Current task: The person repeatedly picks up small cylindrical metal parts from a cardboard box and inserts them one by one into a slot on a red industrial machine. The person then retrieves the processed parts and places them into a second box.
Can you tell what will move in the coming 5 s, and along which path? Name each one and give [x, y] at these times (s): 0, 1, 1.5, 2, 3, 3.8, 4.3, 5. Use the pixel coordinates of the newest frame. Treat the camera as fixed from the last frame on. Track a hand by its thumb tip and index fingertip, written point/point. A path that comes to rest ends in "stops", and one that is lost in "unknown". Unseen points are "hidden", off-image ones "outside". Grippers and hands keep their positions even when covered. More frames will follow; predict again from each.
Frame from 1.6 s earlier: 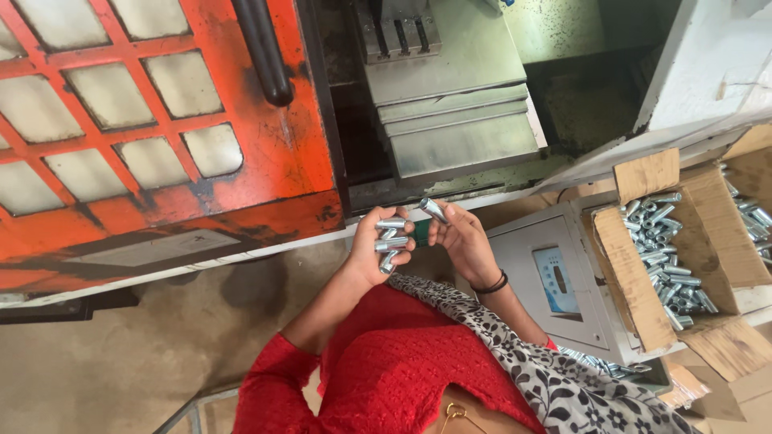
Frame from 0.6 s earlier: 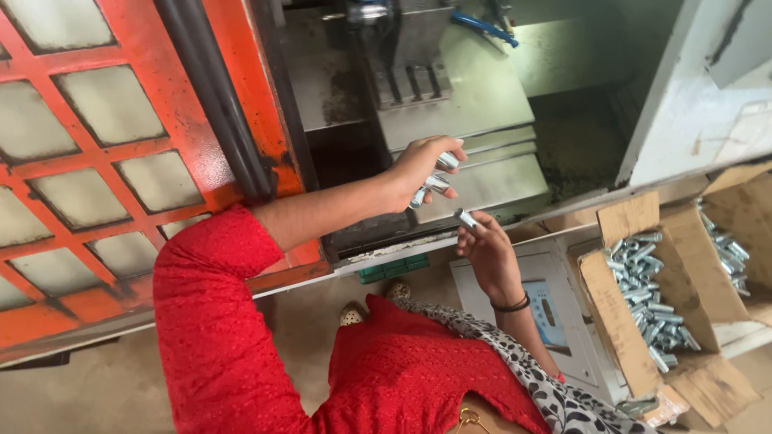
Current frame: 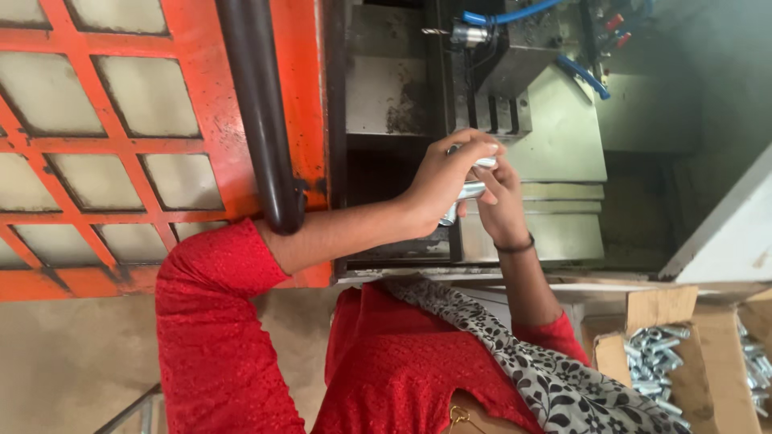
handful of cylindrical metal parts: [468, 184] [464, 184] [471, 182] [472, 188] [471, 183] [433, 181] [471, 249] [508, 314]
left hand: [488, 148]/[498, 152] [477, 143]/[486, 150] [484, 143]/[489, 148] [483, 147]/[491, 153] [483, 145]/[491, 149] [456, 137]/[461, 142] [495, 216]/[498, 227] [517, 285]/[526, 292]
right hand: [477, 166]/[468, 155] outside outside outside outside [748, 241]/[748, 239] outside [652, 326]/[674, 303]

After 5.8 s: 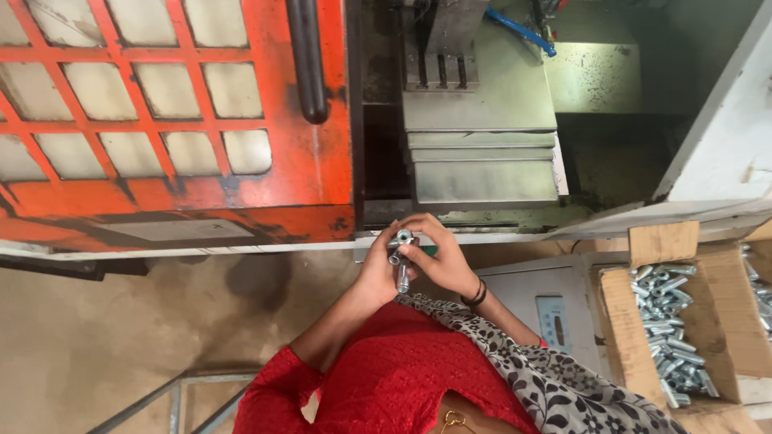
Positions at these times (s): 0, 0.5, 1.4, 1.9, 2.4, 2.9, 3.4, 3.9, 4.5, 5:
handful of cylindrical metal parts: [399, 265] [387, 267] [415, 248] [458, 235] [493, 165] [478, 71] [467, 64] stops
cylindrical metal part: [404, 237] [404, 230] [443, 211] [490, 207] [560, 147] [446, 45] outside outside outside outside
left hand: [393, 222]/[408, 235] [395, 225]/[408, 256] [428, 205]/[440, 235] [486, 201]/[488, 232] [535, 131]/[517, 164] [495, 39]/[491, 59] [476, 31]/[477, 55] [478, 40]/[479, 61] stops
right hand: [403, 249]/[403, 231] [410, 239]/[407, 224] [438, 226]/[442, 203] [489, 225]/[499, 207] [559, 170]/[563, 151] [462, 74]/[457, 61] outside outside outside outside

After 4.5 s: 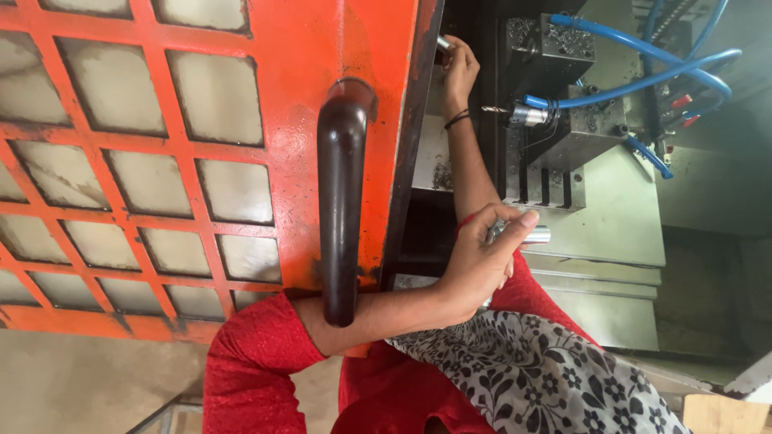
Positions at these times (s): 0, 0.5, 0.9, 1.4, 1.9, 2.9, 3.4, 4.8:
handful of cylindrical metal parts: [509, 239] [510, 242] [511, 250] [513, 247] [525, 257] [587, 410] outside outside
cylindrical metal part: [443, 43] [440, 39] [441, 39] [446, 44] [449, 47] [457, 52] stops
left hand: [527, 220]/[525, 231] [529, 220]/[528, 233] [531, 228]/[531, 242] [534, 225]/[532, 239] [541, 226]/[537, 242] [621, 371]/[614, 386] outside [400, 406]/[404, 419]
right hand: [455, 22]/[439, 10] outside [440, 13]/outside [440, 16]/outside [444, 152]/[441, 131] outside outside outside/[411, 418]

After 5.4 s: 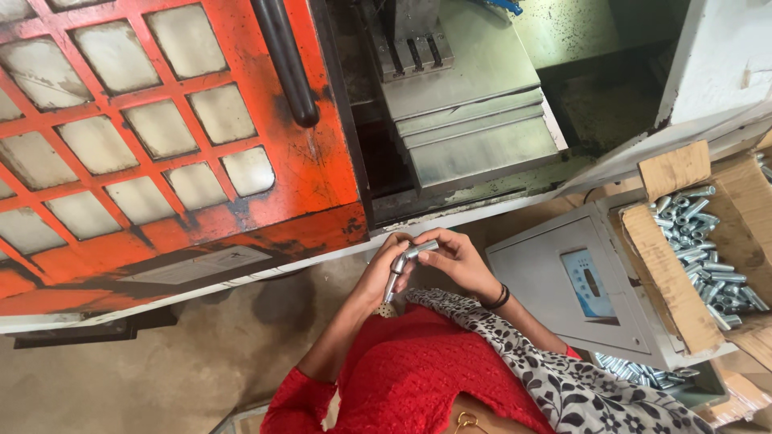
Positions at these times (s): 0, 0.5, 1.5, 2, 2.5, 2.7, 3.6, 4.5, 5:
handful of cylindrical metal parts: [394, 276] [396, 273] [440, 226] [491, 109] [387, 85] [386, 92] [391, 94] stops
cylindrical metal part: [422, 248] [426, 245] [494, 222] [513, 113] outside outside outside outside outside
left hand: [403, 242]/[414, 243] [405, 239]/[418, 240] [450, 206]/[465, 210] [488, 118]/[494, 104] [440, 82]/[444, 68] [434, 85]/[436, 74] [441, 86]/[444, 69] [440, 88]/[441, 75] [444, 86]/[442, 77]
right hand: [424, 255]/[416, 242] [426, 251]/[418, 239] [505, 226]/[491, 215] [526, 112]/[512, 109] outside outside outside outside outside

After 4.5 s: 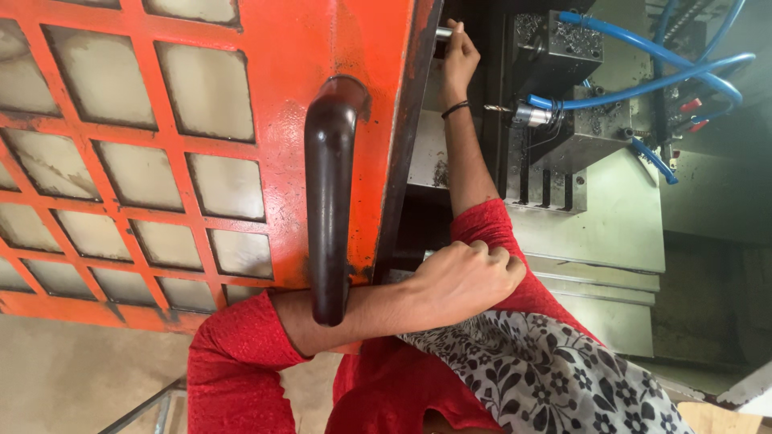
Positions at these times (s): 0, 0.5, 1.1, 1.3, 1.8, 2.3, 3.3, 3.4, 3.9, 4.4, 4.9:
handful of cylindrical metal parts: [429, 256] [432, 256] [436, 248] [452, 264] [528, 334] outside outside outside outside outside outside
cylindrical metal part: hidden hidden hidden hidden hidden hidden hidden hidden outside outside [472, 433]
left hand: [485, 273]/[491, 265] [489, 276]/[491, 269] [491, 265]/[497, 260] [495, 266]/[499, 259] [524, 349]/[527, 323] outside outside outside outside outside outside
right hand: outside [451, 7]/outside [444, 21]/outside [437, 61]/[450, 42] [700, 403]/[689, 391] outside outside outside outside outside/[472, 433] outside/[453, 415]

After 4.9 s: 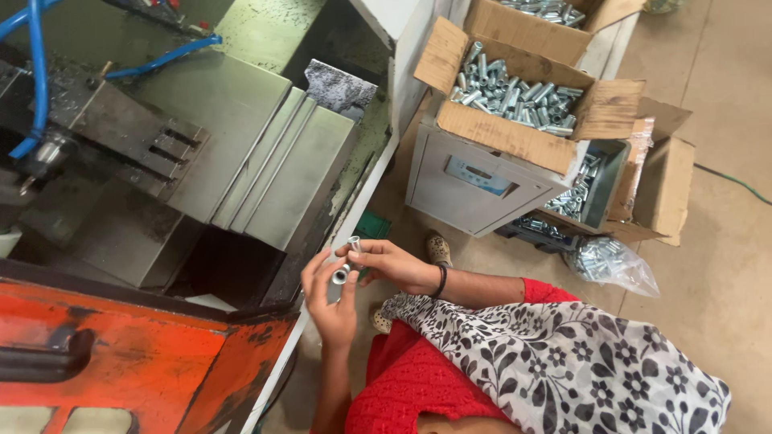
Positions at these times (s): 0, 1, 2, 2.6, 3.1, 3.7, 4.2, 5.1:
cylindrical metal part: [353, 245] [367, 247] [162, 158] outside outside hidden hidden hidden
left hand: [353, 272]/[342, 261] [351, 261]/[350, 262] [202, 175]/[197, 170] [200, 201]/[183, 198] [208, 209]/[187, 202] [212, 205]/[189, 198] [217, 207]/[193, 199] [218, 199]/[197, 195]
right hand: [353, 253]/[339, 255] [362, 260]/[356, 240] [164, 156]/[150, 150] outside outside outside outside outside

